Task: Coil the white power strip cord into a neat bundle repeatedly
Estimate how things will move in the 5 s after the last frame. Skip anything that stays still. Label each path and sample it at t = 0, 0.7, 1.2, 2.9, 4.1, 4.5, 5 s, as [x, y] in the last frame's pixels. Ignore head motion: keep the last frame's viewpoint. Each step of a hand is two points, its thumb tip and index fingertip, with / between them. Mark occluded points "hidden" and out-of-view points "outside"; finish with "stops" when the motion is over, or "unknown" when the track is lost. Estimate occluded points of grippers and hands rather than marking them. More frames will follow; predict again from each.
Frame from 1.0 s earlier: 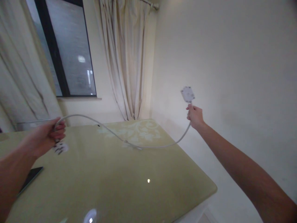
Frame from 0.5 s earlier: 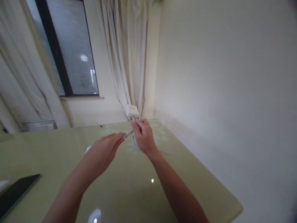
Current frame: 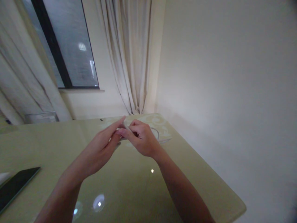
white power strip with cord: [128, 131] [121, 130] [127, 130] [150, 169] [171, 131] [144, 114] [125, 126]
left hand: [122, 131]/[127, 118] [122, 126]/[119, 116] [122, 135]/[123, 117] [114, 160]/[102, 172] [81, 147]/[69, 158] [103, 125]/[99, 133] [128, 129]/[137, 128]
right hand: [119, 131]/[132, 142] [121, 137]/[122, 131] [126, 128]/[129, 128] [174, 167]/[169, 162] [211, 118]/[215, 121] [170, 108]/[179, 117] [141, 110]/[142, 127]

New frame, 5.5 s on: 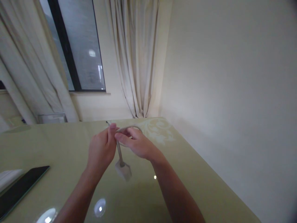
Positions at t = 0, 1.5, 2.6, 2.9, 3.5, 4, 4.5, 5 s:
white power strip with cord: [121, 149] [114, 142] [131, 159] [131, 153] [128, 145] [123, 150] [128, 159] [123, 144]
left hand: [115, 125]/[118, 137] [108, 127]/[108, 125] [117, 130]/[116, 131] [119, 131]/[118, 136] [121, 132]/[117, 143] [120, 129]/[117, 143] [120, 131]/[119, 143] [113, 129]/[110, 138]
right hand: [112, 136]/[116, 139] [121, 136]/[123, 135] [126, 133]/[130, 133] [128, 143]/[132, 132] [127, 128]/[132, 124] [124, 129]/[131, 129] [121, 131]/[121, 133] [128, 123]/[115, 126]

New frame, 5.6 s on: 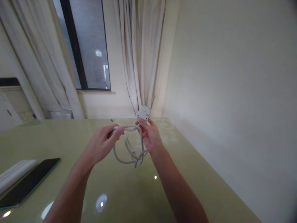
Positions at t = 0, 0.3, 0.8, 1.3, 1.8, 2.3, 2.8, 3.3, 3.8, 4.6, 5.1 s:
white power strip with cord: [135, 141] [139, 136] [143, 146] [162, 151] [169, 152] [157, 152] [159, 147] [157, 146] [157, 153] [149, 147] [137, 139]
left hand: [124, 127]/[119, 139] [122, 126]/[118, 126] [134, 145]/[126, 156] [122, 202]/[122, 212] [99, 200]/[100, 209] [107, 132]/[108, 134] [127, 135]/[131, 134] [145, 154]/[138, 144] [139, 148]/[140, 140] [135, 137]/[137, 136] [96, 118]/[93, 128]
right hand: [138, 119]/[144, 118] [139, 119]/[142, 117] [155, 110]/[154, 121] [174, 119]/[171, 121] [185, 114]/[184, 120] [185, 112]/[181, 111] [191, 109]/[190, 121] [183, 109]/[184, 120] [174, 108]/[176, 117] [163, 112]/[166, 118] [167, 122]/[173, 128]

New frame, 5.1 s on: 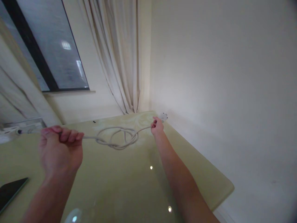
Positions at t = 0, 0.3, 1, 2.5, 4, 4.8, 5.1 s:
white power strip with cord: [122, 136] [124, 143] [134, 143] [147, 152] [119, 142] [117, 141] [120, 144]
left hand: [63, 122]/[61, 134] [94, 129]/[99, 139] [119, 138]/[111, 137] [139, 166]/[145, 151] [116, 140]/[120, 138] [113, 142]/[113, 136] [116, 144]/[118, 138]
right hand: [152, 114]/[158, 119] [150, 108]/[157, 113] [153, 101]/[163, 109] [160, 102]/[169, 112] [120, 141]/[118, 127] [115, 149]/[113, 139] [120, 138]/[119, 131]

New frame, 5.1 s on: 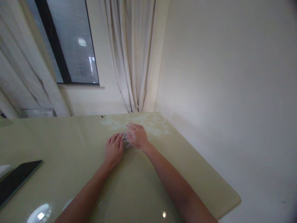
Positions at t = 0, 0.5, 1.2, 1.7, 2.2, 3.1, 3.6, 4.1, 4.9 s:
white power strip with cord: [125, 141] [127, 140] [121, 142] [101, 142] [86, 146] [86, 144] [84, 145] [86, 143] [113, 127]
left hand: [122, 140]/[124, 134] [124, 141]/[125, 136] [131, 141]/[133, 134] [112, 142]/[113, 135] [107, 142]/[108, 132] [123, 147]/[122, 148] [102, 142]/[99, 137] [106, 140]/[100, 138] [100, 113]/[105, 121]
right hand: [126, 134]/[126, 128] [130, 140]/[131, 133] [141, 133]/[140, 127] [141, 132]/[138, 130] [137, 134]/[135, 132] [131, 144]/[134, 149] [131, 145]/[135, 149] [131, 143]/[135, 148] [132, 124]/[132, 120]

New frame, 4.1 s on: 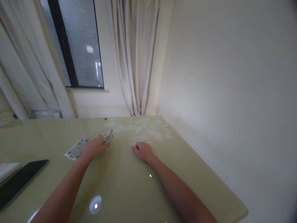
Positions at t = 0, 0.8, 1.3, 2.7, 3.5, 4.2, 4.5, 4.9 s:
white power strip with cord: [90, 144] [116, 129] [113, 126] [123, 140] [124, 138] [122, 141] stops
left hand: [109, 142]/[103, 140] [105, 116]/[109, 123] [88, 110]/[96, 122] [111, 131]/[110, 144] [111, 129]/[112, 137] [116, 133]/[109, 145] unknown
right hand: [133, 146]/[136, 151] [135, 127]/[135, 123] [136, 131]/[136, 133] [153, 128]/[151, 126] [157, 132]/[155, 129] [157, 135]/[156, 130] [157, 135]/[155, 131] [157, 138]/[155, 133]

